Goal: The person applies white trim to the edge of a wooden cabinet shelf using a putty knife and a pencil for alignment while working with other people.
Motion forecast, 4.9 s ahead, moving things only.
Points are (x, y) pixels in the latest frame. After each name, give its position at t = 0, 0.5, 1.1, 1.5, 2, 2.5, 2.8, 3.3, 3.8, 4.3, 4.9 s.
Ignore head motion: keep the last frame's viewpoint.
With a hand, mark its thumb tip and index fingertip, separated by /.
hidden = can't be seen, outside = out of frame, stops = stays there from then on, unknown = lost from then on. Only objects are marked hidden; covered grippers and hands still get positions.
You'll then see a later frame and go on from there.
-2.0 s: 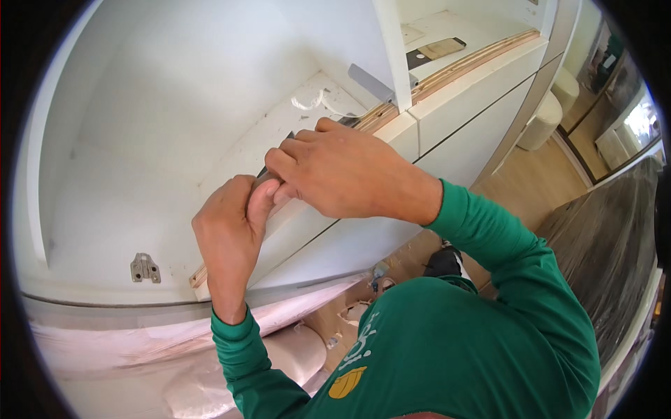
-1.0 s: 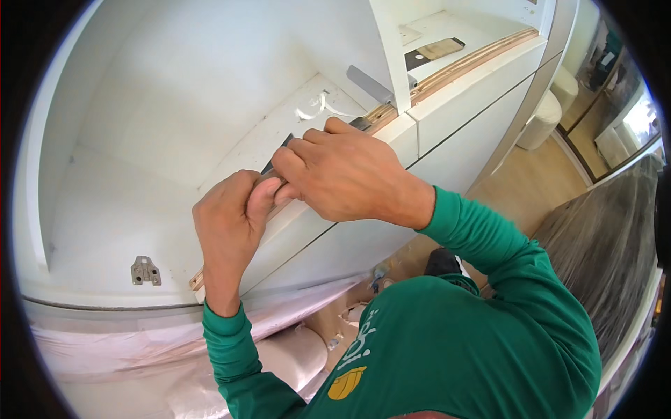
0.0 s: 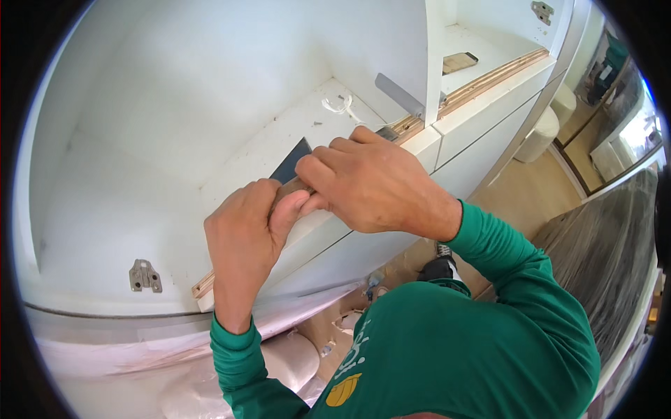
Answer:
wooden-handled chisel: (330, 168) (333, 162) (331, 161) (337, 160) (336, 158) (346, 163) (337, 165) (341, 156) (341, 165) (341, 157) (345, 157)
left hand: (304, 190)/(274, 201) (303, 183)/(270, 201) (308, 179)/(274, 200) (319, 182)/(278, 197) (313, 181)/(280, 201) (323, 186)/(289, 193) (309, 192)/(281, 208) (314, 183)/(280, 193) (320, 192)/(284, 196) (316, 183)/(282, 192) (324, 185)/(287, 194)
right hand: (304, 206)/(323, 180) (300, 202)/(322, 175) (308, 197)/(324, 170) (311, 194)/(329, 166) (313, 200)/(331, 169) (319, 199)/(338, 168) (314, 206)/(328, 178) (311, 195)/(332, 171) (319, 202)/(329, 173) (317, 194)/(334, 168) (327, 194)/(337, 167)

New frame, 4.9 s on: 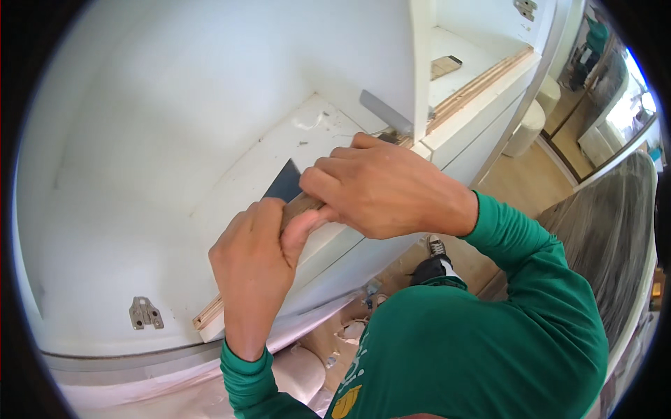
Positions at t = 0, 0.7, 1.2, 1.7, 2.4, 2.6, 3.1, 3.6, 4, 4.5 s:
wooden-handled chisel: (333, 179) (328, 177) (338, 180) (333, 179) (332, 209) (394, 229) (570, 176) (564, 178) (564, 179) (547, 151)
left hand: (314, 211)/(277, 221) (304, 206)/(274, 216) (319, 210)/(280, 210) (317, 209)/(277, 213) (308, 257)/(261, 219) (227, 236)/(227, 181) (369, 129)/(360, 125) (288, 116)/(270, 132) (394, 156)/(361, 147) (388, 143)/(370, 156)
right hand: (318, 219)/(326, 189) (314, 216)/(327, 191) (319, 216)/(326, 183) (319, 217)/(331, 186) (310, 244)/(322, 210) (387, 251)/(403, 211) (577, 190)/(555, 166) (575, 189)/(559, 180) (574, 191)/(556, 186) (557, 161)/(538, 157)

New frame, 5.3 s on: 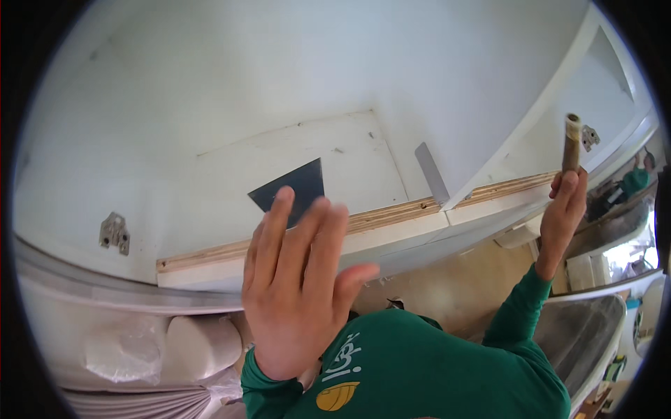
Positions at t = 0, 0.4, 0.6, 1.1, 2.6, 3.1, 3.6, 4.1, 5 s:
wooden-handled chisel: (570, 159) (555, 149) (549, 139) (531, 122) (550, 158) (446, 302) (460, 294) (476, 285) (468, 119)
left hand: (386, 270)/(353, 221) (456, 268)/(438, 213) (442, 305)/(432, 262) (378, 217)/(339, 208) (404, 267)/(372, 253) (360, 350)/(349, 347) (360, 343)/(351, 341) (380, 327)/(374, 322) (445, 320)/(440, 298)
right hand: (571, 170)/(562, 164) (549, 138)/(550, 141) (547, 139)/(546, 139) (536, 139)/(537, 127) (533, 169)/(545, 157) (442, 313)/(446, 309) (442, 333)/(446, 333) (472, 291)/(472, 286) (470, 123)/(468, 115)

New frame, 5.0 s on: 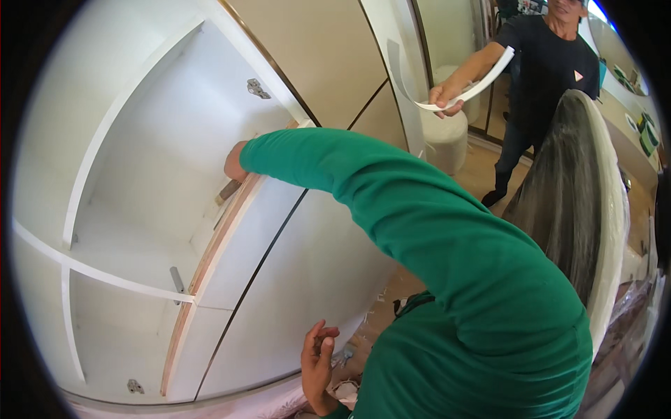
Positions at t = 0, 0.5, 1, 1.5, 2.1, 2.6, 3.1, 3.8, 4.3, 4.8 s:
white trim strip: (446, 106) (446, 106) (390, 191) (319, 332) (294, 327) (298, 320) (250, 336) (245, 350) (250, 355) (208, 334)
white trim strip: (446, 108) (446, 108) (395, 190) (331, 329) (302, 313) (317, 299) (381, 214) (275, 311) (355, 275) (326, 189)
left hand: (332, 337)/(322, 320) (366, 340)/(359, 324) (334, 323)/(314, 304) (311, 334)/(309, 320) (287, 314)/(257, 310) (258, 329)/(231, 327) (184, 385)/(171, 388) (198, 362)/(184, 358) (188, 394)/(174, 395) (177, 397)/(165, 399)
right hand: (243, 182)/(242, 175) (398, 144)/(418, 109) (375, 201)/(374, 193) (347, 325)/(348, 320) (328, 299)/(335, 299) (333, 290)/(340, 291) (398, 209)/(402, 208) (278, 310)/(270, 310) (357, 279)/(358, 275) (335, 173)/(326, 173)

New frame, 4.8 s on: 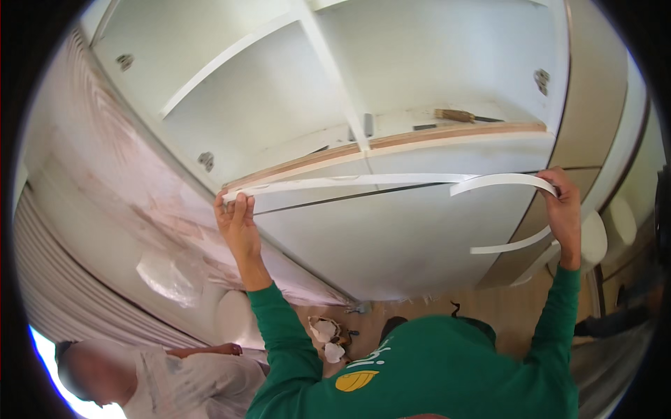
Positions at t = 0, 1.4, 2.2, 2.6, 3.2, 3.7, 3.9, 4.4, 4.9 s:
white trim strip: (383, 179) (341, 151) (355, 154) stops
white trim strip: (550, 191) (488, 132) (482, 142) (486, 142) (487, 138) (489, 138) (488, 141) (490, 141) (457, 238)
left hand: (241, 195)/(226, 187) (253, 172)/(246, 171) (239, 183)/(239, 179) (239, 183)/(240, 180) (263, 173)/(258, 154) (359, 150)/(357, 149) (361, 148)/(356, 148) stops
right hand: (542, 188)/(539, 181) (479, 131)/(477, 123) (485, 141)/(473, 131) (487, 139)/(480, 132) (489, 138)/(483, 130) (487, 137)/(480, 131) (486, 138)/(479, 130) (485, 139)/(478, 129) (446, 245)/(438, 232)

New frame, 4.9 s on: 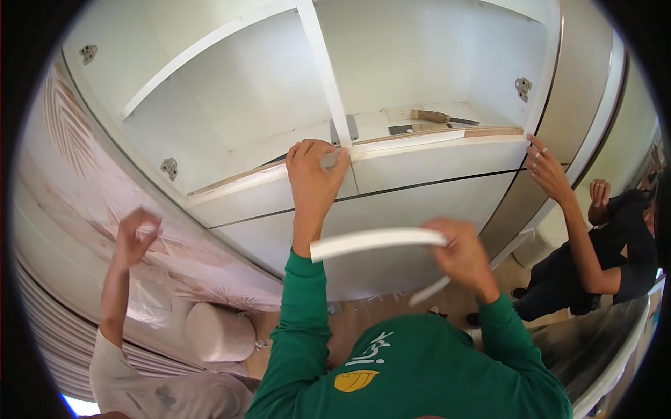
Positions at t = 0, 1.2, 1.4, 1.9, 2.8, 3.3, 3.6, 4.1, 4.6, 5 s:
white trim strip: (335, 157) (336, 157) (332, 156) (332, 164) (335, 162) (334, 162) (334, 164) (327, 161) (320, 155) (310, 157)
white trim strip: (440, 239) (439, 293) (446, 293) (447, 292) (408, 174) (409, 170) (413, 170) (414, 164) (414, 133) (440, 138)
left hand: (343, 152)/(332, 152) (338, 157)/(328, 156) (339, 162)/(333, 158) (338, 164)/(333, 160) (340, 159)/(333, 155) (342, 158)/(334, 155) (341, 159)/(335, 157) (340, 155)/(335, 154) (317, 152)/(308, 151) (288, 159)/(287, 158)
right hand: (430, 246)/(421, 234) (435, 295)/(429, 289) (441, 294)/(435, 288) (443, 294)/(438, 289) (401, 168)/(400, 154) (402, 163)/(400, 150) (403, 163)/(401, 152) (407, 160)/(402, 146) (415, 133)/(415, 128) (443, 141)/(447, 131)

